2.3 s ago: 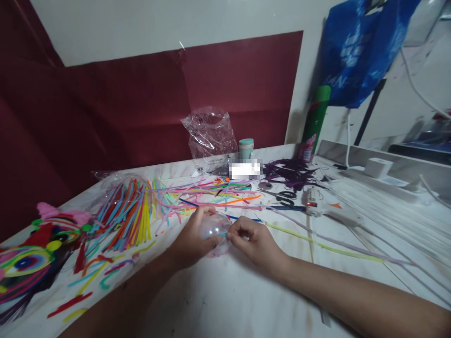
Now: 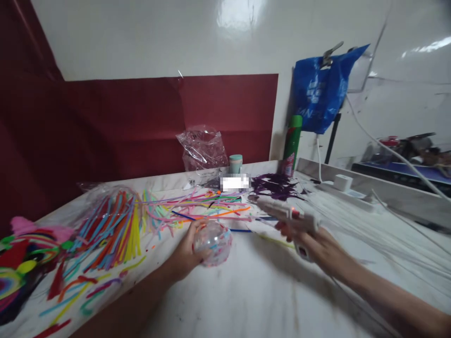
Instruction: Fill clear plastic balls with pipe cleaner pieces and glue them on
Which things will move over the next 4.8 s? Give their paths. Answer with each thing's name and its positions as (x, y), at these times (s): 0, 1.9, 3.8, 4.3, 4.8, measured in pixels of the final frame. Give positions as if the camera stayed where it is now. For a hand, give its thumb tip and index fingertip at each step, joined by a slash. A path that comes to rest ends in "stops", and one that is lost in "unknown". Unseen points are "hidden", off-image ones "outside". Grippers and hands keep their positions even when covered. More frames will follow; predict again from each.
white hot glue gun: (292, 220) (270, 269) stops
short light blue pipe cleaner piece: (216, 240) (218, 247) stops
right hand: (291, 226)/(282, 231) (269, 279)/(271, 290) (272, 284)/(271, 294) (272, 291)/(270, 299) (272, 287)/(269, 294)

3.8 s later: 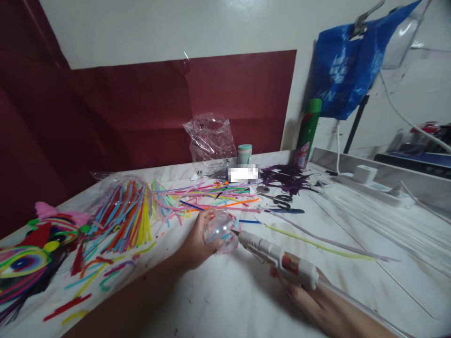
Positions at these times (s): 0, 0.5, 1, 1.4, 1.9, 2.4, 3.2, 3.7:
right hand: (282, 275)/(281, 284) (282, 281)/(280, 289) (283, 278)/(279, 284) (283, 278)/(275, 282) (284, 275)/(275, 276) (283, 274)/(273, 270) (282, 276)/(281, 281) (283, 283)/(280, 287)

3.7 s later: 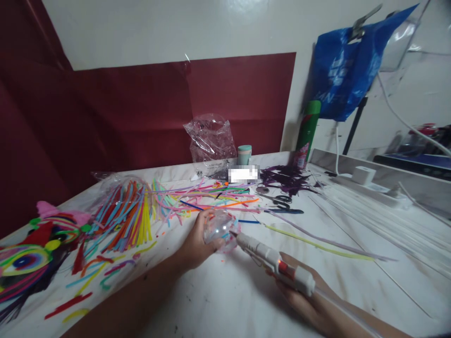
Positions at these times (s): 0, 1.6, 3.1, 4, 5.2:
clear plastic ball: hidden (222, 232) (219, 230) (209, 222) (211, 224)
white hot glue gun: (278, 264) hidden (310, 209) (313, 211) (313, 211)
short light blue pipe cleaner piece: hidden (227, 237) hidden (216, 217) (224, 215)

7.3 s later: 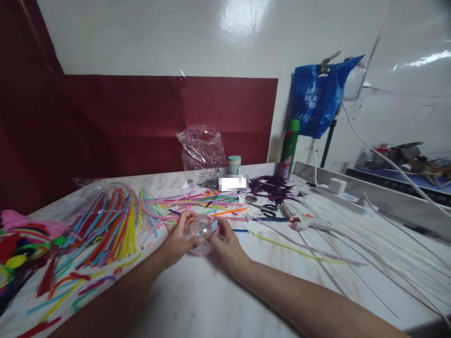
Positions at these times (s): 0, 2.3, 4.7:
right hand: (209, 233)/(211, 220) (217, 218)/(212, 218) unknown

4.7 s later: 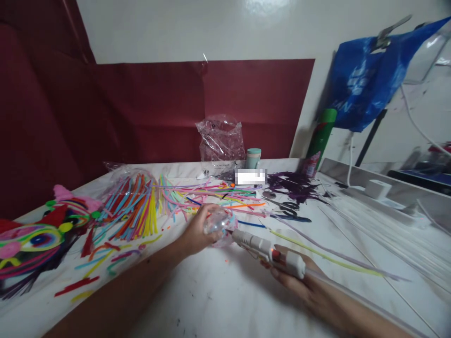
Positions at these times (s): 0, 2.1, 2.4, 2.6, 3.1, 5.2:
white hot glue gun: hidden (274, 253) (273, 253) (272, 252) (274, 255) (325, 210)

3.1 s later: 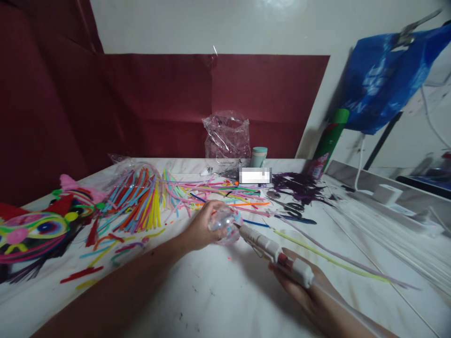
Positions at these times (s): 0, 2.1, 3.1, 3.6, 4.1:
clear plastic ball: (225, 226) (227, 226) (242, 248) (221, 219) (247, 251)
white hot glue gun: (279, 254) (331, 212) hidden hidden hidden
short light blue pipe cleaner piece: (237, 219) (237, 219) (253, 255) hidden hidden
left hand: (228, 231)/(226, 206) (229, 232)/(225, 208) (242, 268)/(248, 235) (217, 245)/(241, 195) (253, 298)/(263, 243)
right hand: (276, 264)/(278, 278) (331, 217)/(330, 219) (213, 196)/(215, 200) unknown

